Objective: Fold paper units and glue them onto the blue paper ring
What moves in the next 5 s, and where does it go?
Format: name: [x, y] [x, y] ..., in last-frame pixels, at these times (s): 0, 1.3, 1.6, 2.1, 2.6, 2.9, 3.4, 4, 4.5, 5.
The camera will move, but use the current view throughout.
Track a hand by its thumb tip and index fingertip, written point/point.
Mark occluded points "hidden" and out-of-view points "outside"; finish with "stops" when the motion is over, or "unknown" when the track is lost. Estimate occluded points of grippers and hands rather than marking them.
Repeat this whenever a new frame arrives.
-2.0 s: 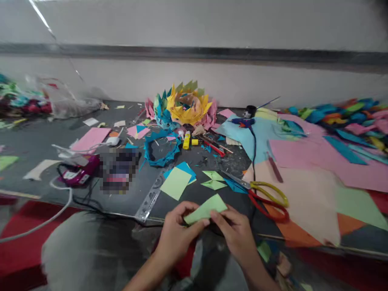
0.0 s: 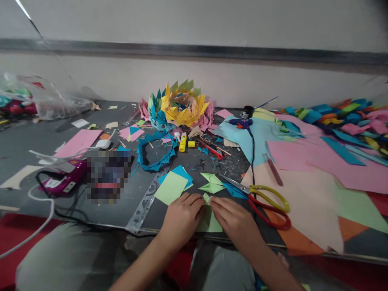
light green origami paper: [208, 217] [209, 218] [208, 218] [203, 214] [208, 227] [208, 226] [207, 216] [208, 207] [210, 212] [211, 214]
left hand: [202, 207]/[205, 205] [215, 226]/[211, 204] [214, 231]/[209, 204] [191, 231]/[201, 213] [187, 231]/[200, 231] [206, 243]/[210, 240] [199, 206]/[196, 199] [199, 194]/[197, 190] [201, 201]/[202, 201] [203, 208]/[207, 205]
right hand: [216, 208]/[207, 204] [222, 219]/[211, 212] [216, 205]/[205, 195] [215, 207]/[202, 195] [207, 268]/[212, 262] [213, 238]/[211, 244] [216, 208]/[222, 217] [216, 199]/[219, 207] [216, 204]/[208, 201] [218, 209]/[207, 204]

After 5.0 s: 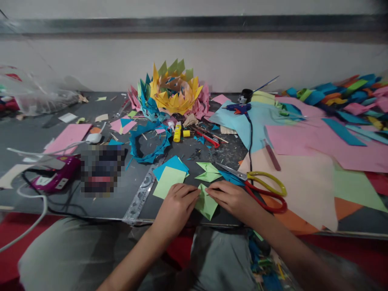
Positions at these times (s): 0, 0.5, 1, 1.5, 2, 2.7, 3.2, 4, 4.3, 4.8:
light green origami paper: [206, 203] [206, 205] [206, 205] [205, 206] [204, 208] [204, 212] [206, 209] [203, 209] [200, 209] [198, 210]
left hand: [199, 197]/[203, 194] [200, 198]/[203, 197] [200, 200]/[204, 199] [200, 201]/[203, 200] [198, 201]/[200, 199] [199, 203]/[203, 196] [204, 203]/[205, 196] [200, 218]/[204, 198] [199, 224]/[201, 202] [186, 215]/[193, 206]
right hand: [213, 197]/[203, 194] [212, 198]/[206, 197] [212, 200]/[205, 199] [211, 201]/[205, 198] [206, 198]/[204, 199] [205, 196]/[206, 201] [209, 203]/[212, 210] [205, 193]/[198, 189] [204, 193]/[197, 192] [202, 191]/[199, 198]

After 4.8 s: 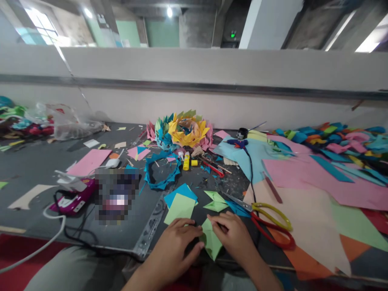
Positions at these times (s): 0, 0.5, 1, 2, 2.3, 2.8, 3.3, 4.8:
light green origami paper: [211, 238] [213, 239] [215, 234] [212, 234] [212, 231] [214, 232] [216, 224] [215, 222]
left hand: [200, 242]/[206, 234] [206, 241]/[207, 233] [209, 246]/[207, 233] [211, 240]/[206, 233] [205, 237]/[207, 235] [206, 216]/[209, 212] [204, 218]/[209, 218] [204, 216]/[205, 219]
right hand: [213, 219]/[210, 227] [213, 219]/[206, 215] [224, 217]/[215, 215] [220, 231]/[214, 225] [218, 226]/[215, 217] [219, 221]/[216, 219] [219, 209]/[212, 201] [214, 214]/[211, 216]

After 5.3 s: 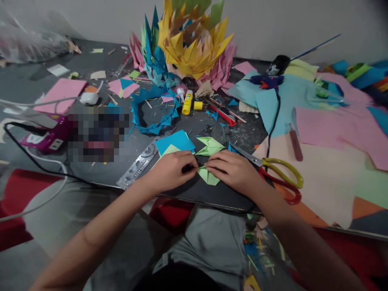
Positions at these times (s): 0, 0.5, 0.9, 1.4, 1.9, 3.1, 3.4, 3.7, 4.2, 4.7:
light green origami paper: [209, 175] [209, 178] [207, 180] [206, 180] [206, 180] [208, 179] [208, 173] [208, 171] [212, 167] [217, 173]
left hand: [196, 170]/[196, 171] [195, 171]/[197, 172] [194, 171]/[197, 173] [197, 185]/[198, 179] [197, 188]/[201, 180] [197, 188]/[198, 177] [200, 183]/[196, 178] [200, 182]/[197, 178] [207, 176]/[201, 175] [210, 180]/[213, 178]
right hand: [209, 169]/[205, 167] [205, 169]/[202, 171] [208, 175]/[203, 176] [207, 175]/[199, 172] [207, 173]/[201, 173] [220, 168]/[221, 172] [221, 173]/[227, 179] [217, 173]/[217, 178] [214, 182]/[220, 176] [219, 180]/[213, 181]

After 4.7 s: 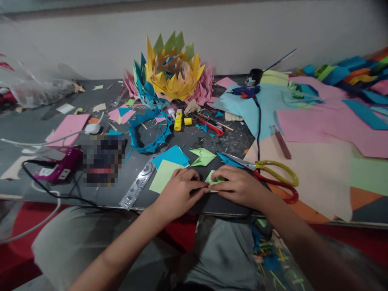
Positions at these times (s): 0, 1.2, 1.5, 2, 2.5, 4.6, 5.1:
left hand: [207, 190]/[210, 187] [205, 196]/[203, 191] [205, 198]/[202, 192] [203, 202]/[204, 192] [208, 203]/[209, 190] unknown
right hand: [215, 189]/[210, 190] [211, 181]/[214, 183] [210, 181]/[214, 184] [211, 180]/[214, 183] [211, 181]/[214, 184] [221, 182]/[218, 184] [220, 182]/[216, 184]

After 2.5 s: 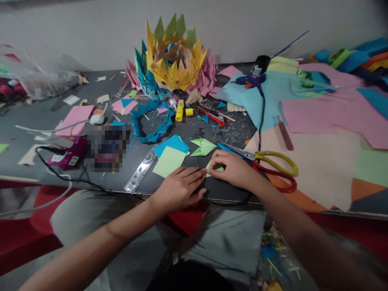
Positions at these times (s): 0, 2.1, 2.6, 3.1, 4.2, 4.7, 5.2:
light green origami paper: [212, 168] [210, 168] [209, 168] [207, 168] [212, 167] [209, 173] [207, 175]
right hand: [208, 169]/[211, 172] [218, 170]/[215, 173] [217, 170]/[214, 172] [216, 171]/[211, 169] [214, 159]/[208, 156] [209, 167]/[201, 168] [212, 169]/[203, 173]

